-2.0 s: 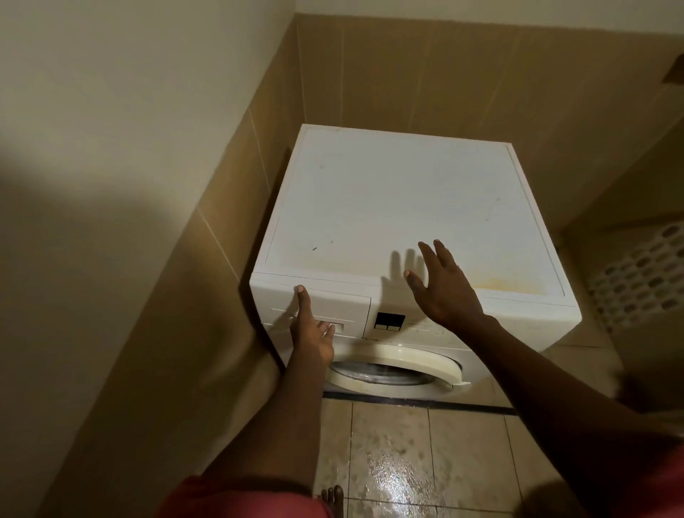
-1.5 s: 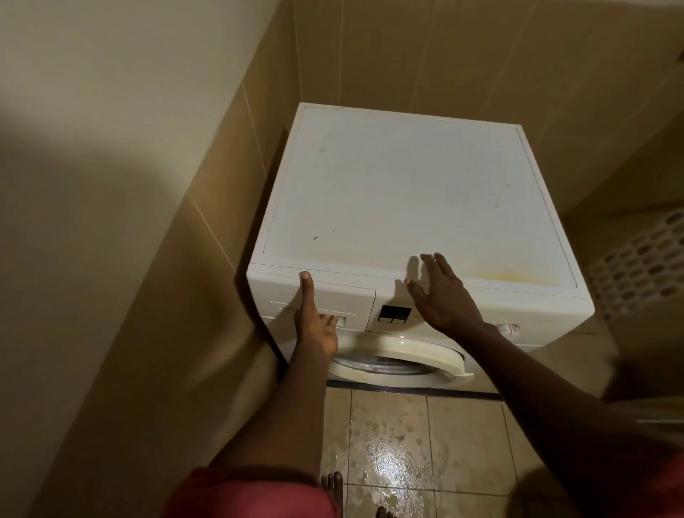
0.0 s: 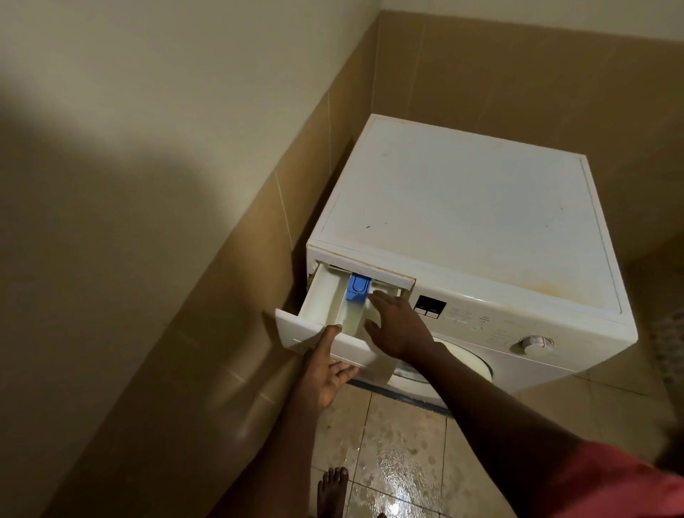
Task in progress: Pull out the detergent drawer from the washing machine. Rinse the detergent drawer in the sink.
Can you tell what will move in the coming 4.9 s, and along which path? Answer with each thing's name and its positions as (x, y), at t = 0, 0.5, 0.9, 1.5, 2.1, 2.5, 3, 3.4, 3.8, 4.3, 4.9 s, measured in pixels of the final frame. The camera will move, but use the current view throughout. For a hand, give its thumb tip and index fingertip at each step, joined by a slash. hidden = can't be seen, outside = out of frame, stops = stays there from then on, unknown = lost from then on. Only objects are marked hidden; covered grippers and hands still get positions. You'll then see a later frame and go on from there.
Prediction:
white detergent drawer with blue insert: (346, 316) (342, 311) (340, 313) (333, 342) (448, 404) outside outside hidden hidden hidden hidden
left hand: (344, 334)/(335, 340) (341, 331)/(332, 337) (341, 333)/(333, 336) (324, 376)/(324, 380) (409, 409)/(407, 401) outside unknown
right hand: (364, 319)/(368, 291) (349, 305)/(357, 277) (346, 305)/(356, 280) (346, 336)/(349, 312) (525, 377)/(525, 387) outside unknown

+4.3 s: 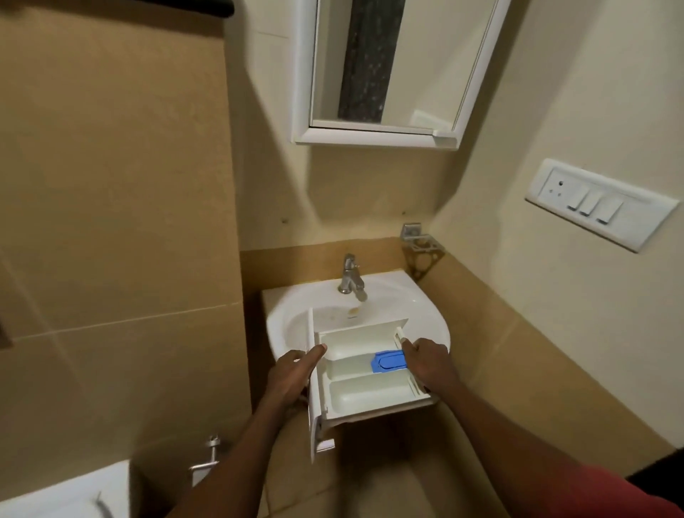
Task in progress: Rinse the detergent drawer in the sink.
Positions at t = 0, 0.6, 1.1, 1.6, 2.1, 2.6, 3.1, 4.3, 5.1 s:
white detergent drawer with blue insert: (363, 370) (373, 320) (379, 312) (380, 312) (378, 312) (374, 306) (375, 316) (370, 318) (369, 318)
left hand: (323, 344)/(317, 360) (346, 305)/(334, 312) (356, 310)/(341, 314) (358, 311)/(345, 317) (355, 308)/(342, 316) (356, 303)/(342, 311) (354, 317)/(339, 315) (349, 315)/(336, 320) (347, 314)/(335, 318)
right hand: (406, 338)/(415, 361) (393, 289)/(400, 302) (351, 258)/(356, 263) (358, 258)/(353, 256) (367, 261)/(370, 256) (375, 271)/(372, 268) (353, 319)/(349, 317) (352, 313)/(356, 315) (339, 312)/(341, 319)

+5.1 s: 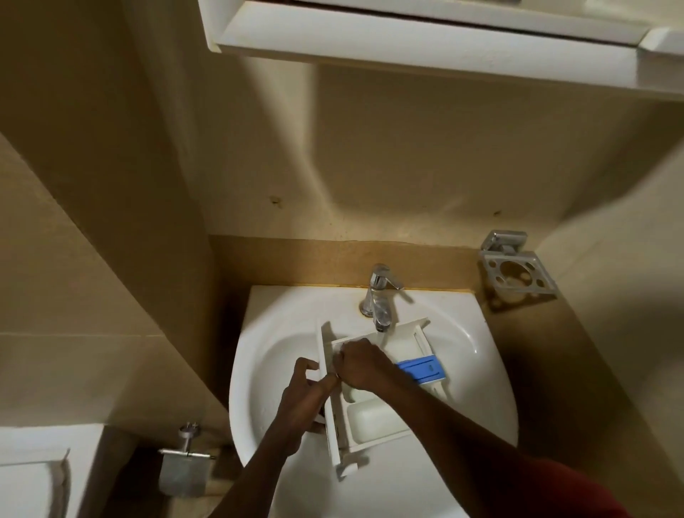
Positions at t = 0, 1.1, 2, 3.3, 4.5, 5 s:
white detergent drawer with blue insert: (376, 390) (377, 388) (382, 389) (372, 408) (350, 372) (356, 376)
left hand: (339, 377)/(326, 370) (341, 376)/(325, 369) (343, 378)/(322, 366) (331, 399)/(334, 392) (318, 384)/(302, 354) (321, 388)/(308, 357)
right hand: (340, 355)/(344, 360) (344, 362)/(349, 363) (416, 345)/(416, 340) (353, 342)/(386, 353) (381, 359)/(389, 339) (383, 327)/(391, 330)

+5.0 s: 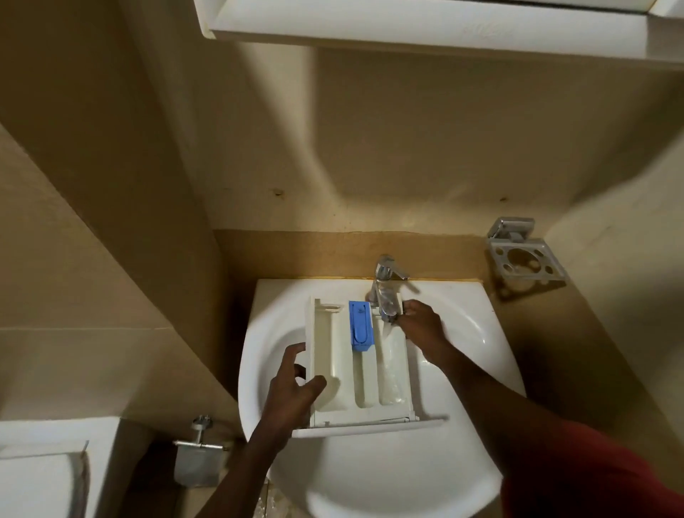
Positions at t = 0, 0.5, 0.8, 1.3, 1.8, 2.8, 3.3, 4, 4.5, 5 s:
white detergent drawer with blue insert: (362, 367) (358, 359) (364, 361) (359, 361) (359, 359) (389, 372) (393, 374) (393, 374) (384, 371) (382, 367)
left hand: (327, 379)/(314, 349) (320, 367)/(310, 343) (328, 370)/(318, 345) (325, 369)/(313, 344) (330, 366)/(312, 340) (373, 360)/(345, 354) (377, 360)/(347, 363) (358, 348)/(340, 364) (354, 349)/(337, 358) (351, 348)/(333, 351)
right hand: (389, 318)/(397, 321) (381, 331)/(390, 325) (406, 336)/(403, 327) (393, 379)/(381, 386) (392, 379)/(371, 367) (425, 338)/(418, 314) (425, 333)/(420, 313) (398, 378)/(385, 354) (388, 386)/(388, 352) (387, 363)/(388, 335)

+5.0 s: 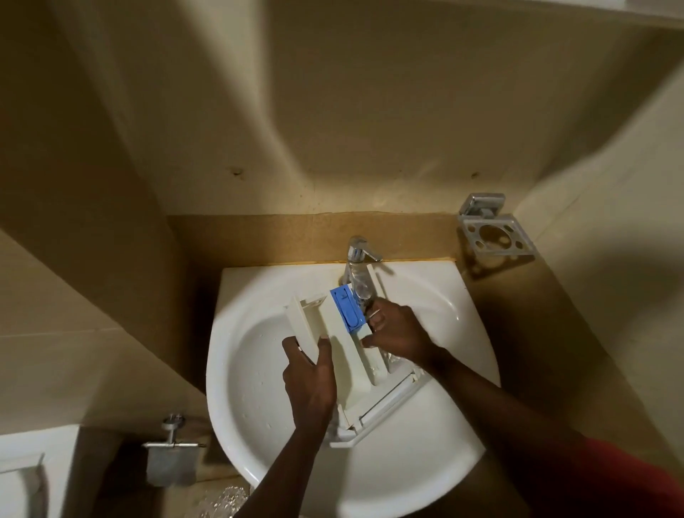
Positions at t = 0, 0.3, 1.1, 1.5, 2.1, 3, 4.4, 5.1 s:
white detergent drawer with blue insert: (358, 352) (357, 353) (351, 353) (357, 358) (344, 377) (291, 340) (305, 352) (298, 347)
left hand: (325, 336)/(307, 340) (323, 337)/(308, 339) (310, 337)/(303, 340) (319, 348)/(306, 350) (288, 318)/(289, 323) (226, 313)/(229, 307) (226, 346)/(219, 337) (233, 336)/(213, 333)
right hand: (363, 348)/(363, 320) (359, 340)/(367, 317) (366, 372)/(368, 346) (383, 375)/(398, 340) (373, 402)/(395, 382) (350, 344)/(341, 341) (369, 336)/(361, 332) (356, 300)/(367, 312)

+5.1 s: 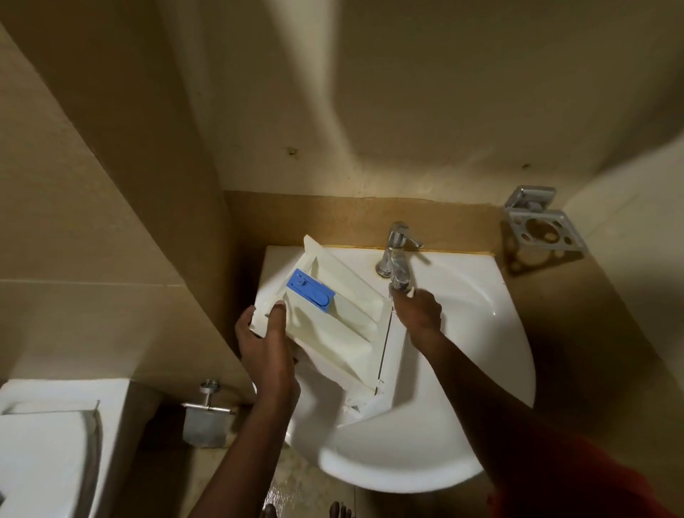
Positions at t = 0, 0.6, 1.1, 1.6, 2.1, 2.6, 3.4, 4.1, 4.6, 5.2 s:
white detergent drawer with blue insert: (336, 324) (341, 327) (343, 331) (322, 332) (337, 312) (425, 283) (445, 269) (457, 256) (451, 282) (257, 377)
left hand: (281, 303)/(260, 301) (288, 305)/(270, 308) (281, 308)/(269, 310) (238, 319)/(244, 319) (242, 295)/(245, 281) (394, 254)/(365, 207) (369, 268)/(371, 227) (348, 312)/(326, 265) (347, 337)/(332, 297) (150, 436)/(127, 398)
right hand: (393, 285)/(402, 299) (396, 310)/(392, 314) (410, 242)/(409, 256) (386, 307)/(375, 309) (408, 317)/(404, 290) (457, 315)/(452, 295) (449, 292)/(459, 288) (494, 274)/(487, 270) (488, 302)/(483, 302) (340, 384)/(353, 329)

